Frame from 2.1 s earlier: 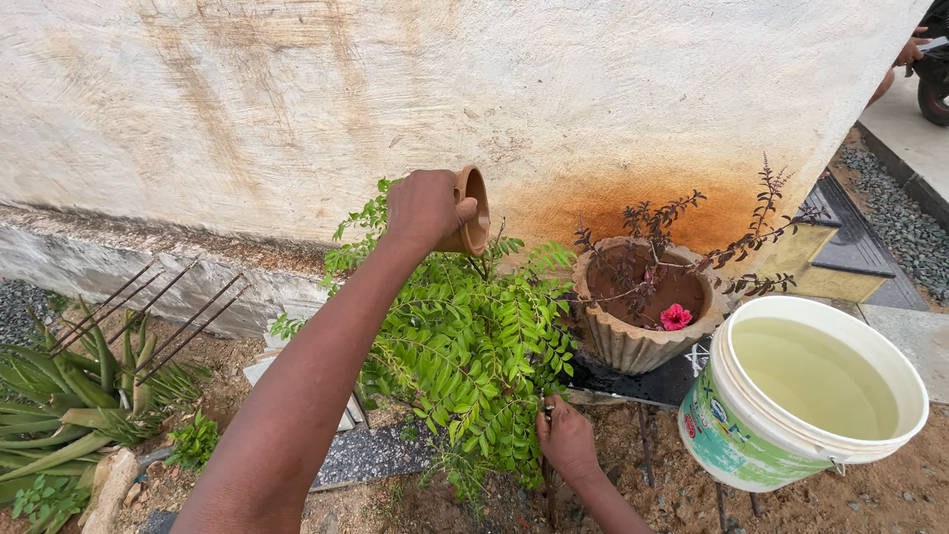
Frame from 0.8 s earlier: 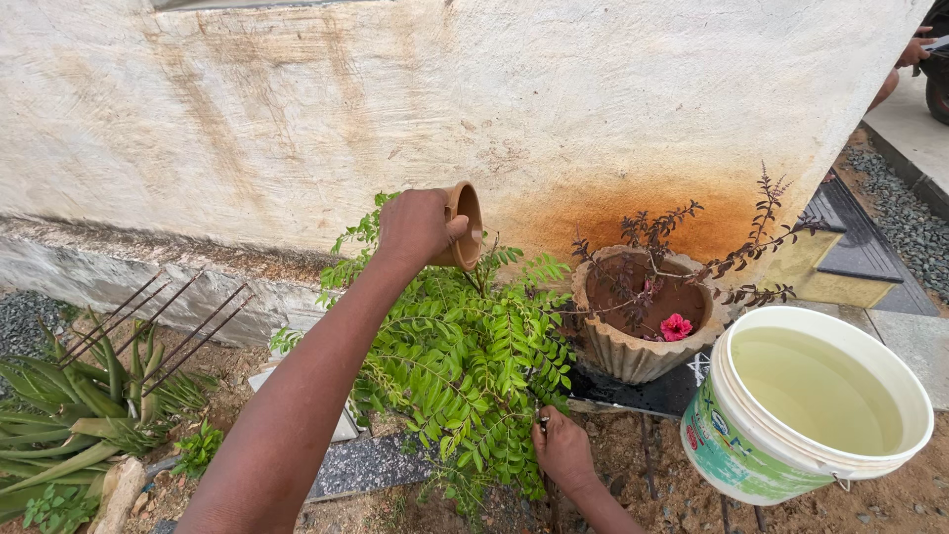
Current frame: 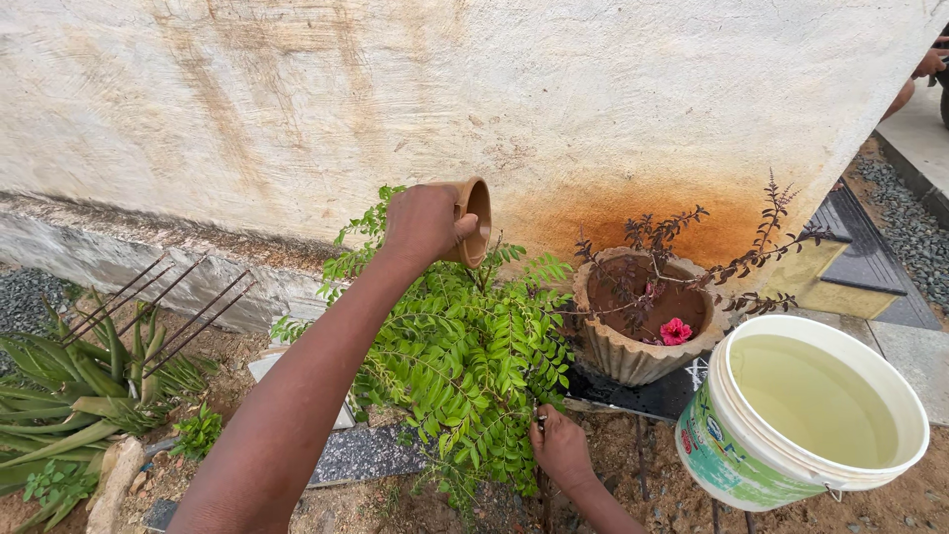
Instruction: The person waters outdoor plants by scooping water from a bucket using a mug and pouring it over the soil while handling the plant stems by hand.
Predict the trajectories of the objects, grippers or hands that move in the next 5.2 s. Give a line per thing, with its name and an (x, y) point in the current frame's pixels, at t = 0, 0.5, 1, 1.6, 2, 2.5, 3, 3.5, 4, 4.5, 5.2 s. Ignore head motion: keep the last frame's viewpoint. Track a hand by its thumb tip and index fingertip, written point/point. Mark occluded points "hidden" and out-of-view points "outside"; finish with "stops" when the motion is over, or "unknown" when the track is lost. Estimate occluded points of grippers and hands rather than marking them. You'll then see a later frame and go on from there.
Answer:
brown plastic mug: (457, 223) (457, 224) (447, 217) (442, 208) (518, 257) (641, 401) (741, 394) (822, 401) (782, 399) (818, 401) (757, 368)
left hand: (473, 223)/(450, 217) (476, 231)/(451, 224) (475, 231)/(444, 225) (472, 222)/(449, 222) (483, 262)/(480, 292) (635, 477)/(618, 467) (565, 523)/(564, 524) (494, 452)/(486, 449) (512, 465)/(508, 454) (506, 459)/(500, 442) (499, 450)/(495, 433)
right hand: (535, 422)/(542, 415) (535, 424)/(543, 418) (535, 425)/(542, 417) (535, 427)/(542, 419) (543, 433)/(555, 398) (657, 452)/(617, 451) (790, 429)/(777, 426) (797, 405)/(841, 373) (768, 406)/(794, 380) (839, 381)/(844, 386) (810, 381)/(810, 371)

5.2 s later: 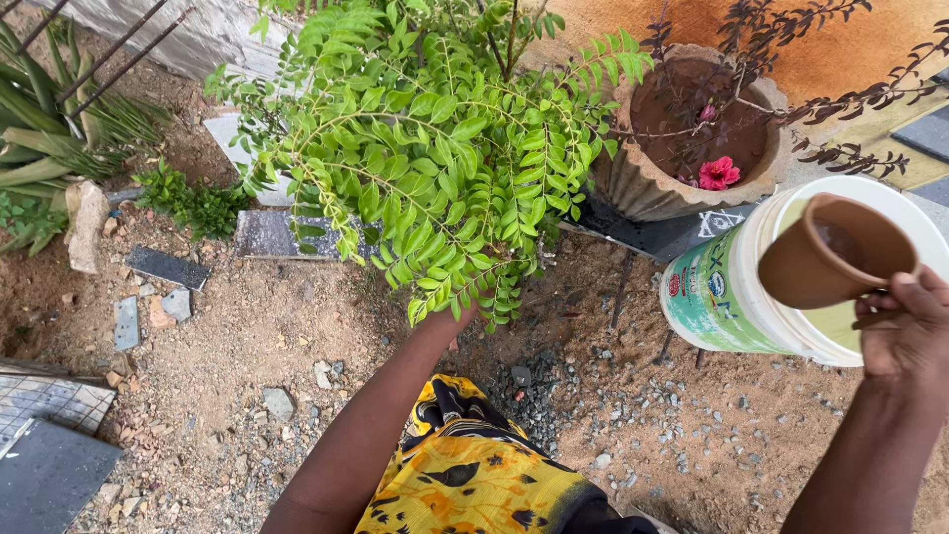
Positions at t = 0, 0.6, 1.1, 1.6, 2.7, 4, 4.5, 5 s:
brown plastic mug: (833, 255) (635, 251) (606, 258) (606, 257) (616, 257) (604, 247) (598, 237) (602, 212)
left hand: (490, 290)/(488, 271) (496, 279)/(494, 260) (493, 278)/(493, 259) (494, 267)/(493, 254) stops
right hand: (897, 284)/(905, 272) (666, 251)/(676, 229) (628, 254)/(638, 228) (628, 251)/(638, 225) (638, 249)/(648, 224) (626, 239)/(640, 212) (620, 225)/(630, 199) (629, 196)/(640, 164)

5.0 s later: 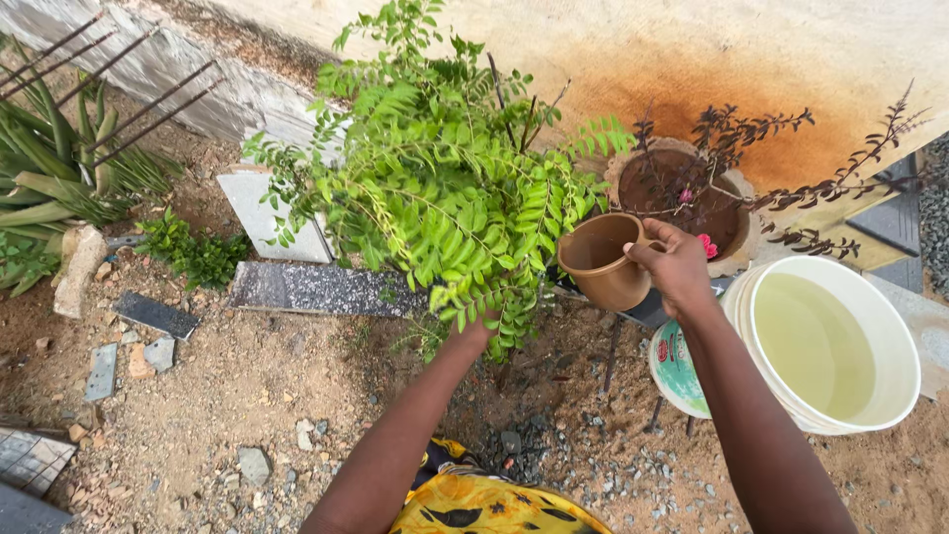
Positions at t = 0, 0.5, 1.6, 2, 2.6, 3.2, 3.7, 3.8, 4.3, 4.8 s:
brown plastic mug: (605, 261) (661, 158) (654, 96) (654, 111) (648, 127) (662, 115) stops
left hand: (497, 317)/(496, 307) (492, 331)/(486, 311) (511, 321)/(511, 296) (544, 316)/(537, 284) (520, 284)/(520, 268) (494, 310)/(491, 299) (536, 296)/(531, 288) (533, 295)/(527, 291) (531, 306)/(534, 293) (530, 307)/(536, 294)
right hand: (630, 247)/(637, 221) (718, 104)/(716, 88) (704, 6)/(705, 9) (704, 22)/(705, 29) (693, 40)/(696, 47) (709, 24)/(712, 33) (709, 27)/(712, 36) stops

